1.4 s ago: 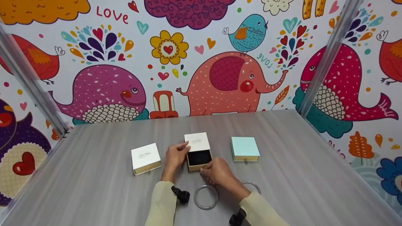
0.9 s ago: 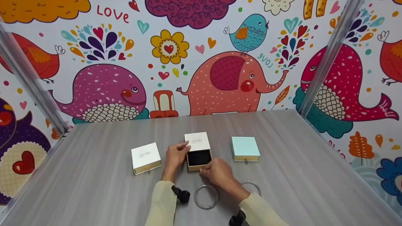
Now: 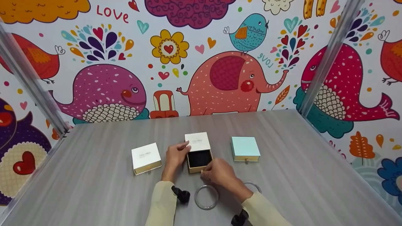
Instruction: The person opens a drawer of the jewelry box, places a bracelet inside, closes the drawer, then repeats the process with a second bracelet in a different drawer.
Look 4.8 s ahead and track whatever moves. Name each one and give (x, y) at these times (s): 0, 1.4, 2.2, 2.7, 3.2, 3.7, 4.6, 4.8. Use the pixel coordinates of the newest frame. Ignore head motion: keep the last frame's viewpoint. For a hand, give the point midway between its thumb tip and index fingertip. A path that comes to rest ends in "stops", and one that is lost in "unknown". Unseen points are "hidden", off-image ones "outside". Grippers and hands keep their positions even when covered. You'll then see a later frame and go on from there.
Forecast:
translucent gray bangle bracelet: (207, 197) (206, 197) (206, 198) (206, 193) (203, 181) (202, 167) (197, 162) (197, 160)
right hand: (203, 179) (211, 192) (213, 195) (214, 190) (213, 181) (211, 168) (205, 163) (205, 161)

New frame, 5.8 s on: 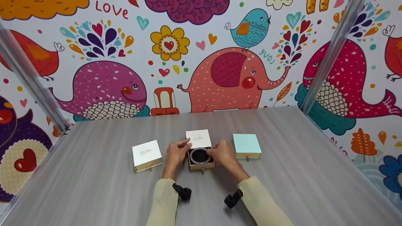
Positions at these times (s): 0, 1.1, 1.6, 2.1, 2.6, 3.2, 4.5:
right hand: (209, 157) (209, 156) (208, 156) (208, 155) (207, 154) (199, 166) (200, 176)

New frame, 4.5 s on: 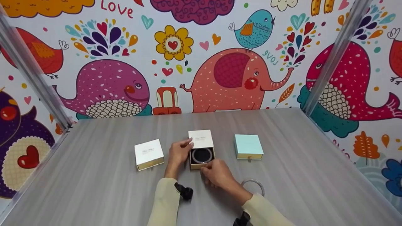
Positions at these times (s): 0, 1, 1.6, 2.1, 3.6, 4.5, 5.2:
left hand: (192, 144) (192, 144) (191, 144) (192, 144) (192, 144) (192, 141) (205, 141)
right hand: (201, 175) (202, 169) (201, 165) (201, 163) (201, 159) (209, 164) (244, 148)

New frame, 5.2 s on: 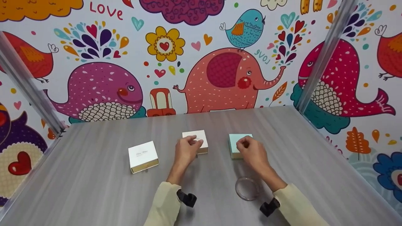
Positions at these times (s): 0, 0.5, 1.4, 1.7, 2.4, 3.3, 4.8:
teal jewelry box drawer: (238, 156) (238, 156) (238, 156) (244, 155) (246, 155) (245, 156) (246, 161)
left hand: (199, 142) (227, 154) (242, 165) (243, 165) (245, 163) (244, 167) (243, 177)
right hand: (238, 147) (247, 144) (249, 139) (249, 141) (247, 144) stops

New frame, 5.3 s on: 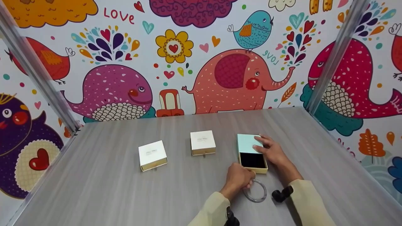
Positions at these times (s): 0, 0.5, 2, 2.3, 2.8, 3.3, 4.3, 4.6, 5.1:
translucent gray bangle bracelet: (255, 191) (255, 191) (255, 193) (256, 194) (256, 195) (259, 196) (256, 180) (254, 169) (254, 165)
left hand: (251, 180) (252, 181) (246, 186) (246, 185) (247, 185) (250, 187) (247, 175) (244, 169) (244, 163)

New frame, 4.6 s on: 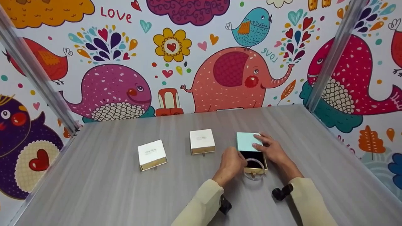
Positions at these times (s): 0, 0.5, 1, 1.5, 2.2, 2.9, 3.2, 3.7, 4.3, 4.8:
left hand: (243, 167) (243, 161) (244, 158) (245, 155) (244, 159) (251, 163) (256, 177) (261, 184) (257, 180) (258, 177)

